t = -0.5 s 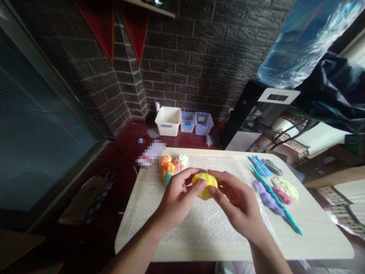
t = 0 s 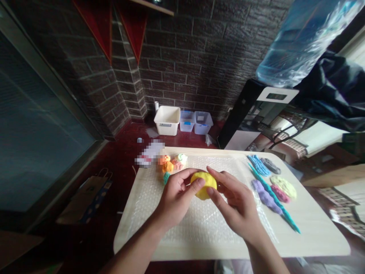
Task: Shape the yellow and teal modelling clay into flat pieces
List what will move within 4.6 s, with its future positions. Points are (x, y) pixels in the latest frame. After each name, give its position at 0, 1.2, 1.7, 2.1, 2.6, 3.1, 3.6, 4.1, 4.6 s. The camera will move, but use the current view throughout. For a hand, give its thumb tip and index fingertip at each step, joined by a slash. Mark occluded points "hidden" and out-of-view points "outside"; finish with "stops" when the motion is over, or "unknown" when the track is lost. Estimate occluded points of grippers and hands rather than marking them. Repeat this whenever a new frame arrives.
left hand: (206, 178)/(209, 174) (207, 179)/(208, 175) (209, 182)/(208, 176) (211, 185)/(210, 172) (210, 185)/(203, 170) (210, 184)/(208, 178) (208, 182)/(206, 176) (209, 184)/(210, 182) (210, 187)/(212, 184)
right hand: (210, 190)/(207, 169) (208, 190)/(206, 170) (207, 192)/(204, 171) (206, 194)/(201, 173) (205, 193)/(201, 172) (203, 193)/(200, 175) (206, 190)/(206, 169) (205, 193)/(202, 175) (203, 196)/(199, 174)

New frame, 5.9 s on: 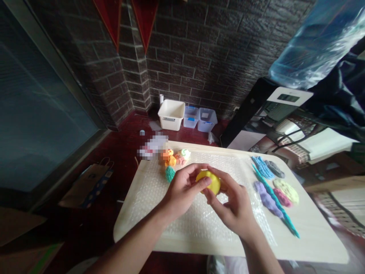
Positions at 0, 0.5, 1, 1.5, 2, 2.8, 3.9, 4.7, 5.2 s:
yellow modelling clay: (209, 182) (208, 182) (209, 185) (209, 181) (207, 182) (208, 186) (210, 185) (195, 179) (204, 177)
left hand: (214, 179)/(211, 168) (215, 181)/(207, 174) (216, 185)/(209, 173) (213, 179)/(208, 172) (213, 181)/(206, 164) (215, 187)/(208, 167) (213, 177)/(210, 173) (189, 158)/(201, 164) (194, 160)/(202, 163)
right hand: (206, 191)/(206, 168) (205, 191)/(206, 169) (205, 193)/(204, 174) (206, 191)/(208, 172) (208, 190)/(206, 170) (208, 194)/(201, 174) (208, 187)/(206, 173) (200, 189)/(197, 177) (206, 181)/(210, 175)

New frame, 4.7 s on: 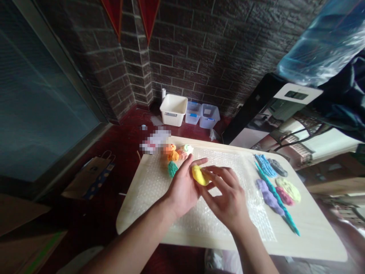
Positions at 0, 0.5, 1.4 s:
yellow modelling clay: (200, 175) (209, 174) (213, 175)
left hand: (194, 153)/(206, 160) (200, 156)/(206, 159) (215, 175)/(216, 168)
right hand: (205, 185)/(202, 173) (211, 177)/(215, 172) (217, 183)/(216, 169)

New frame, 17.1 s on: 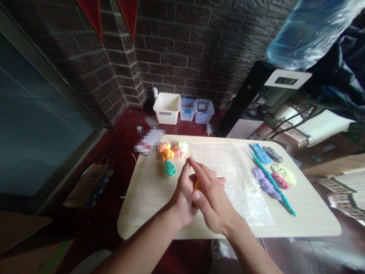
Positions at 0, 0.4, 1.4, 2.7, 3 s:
yellow modelling clay: (198, 186) (207, 168) (209, 170) (213, 175) (214, 176)
left hand: (189, 156)/(218, 169) (191, 150)/(204, 158) (211, 169)/(213, 162) (215, 173)/(210, 175) (217, 174)/(213, 177)
right hand: (193, 192)/(187, 161) (212, 167)/(214, 165) (216, 169)/(212, 163) (197, 185)/(208, 152) (197, 184)/(205, 156)

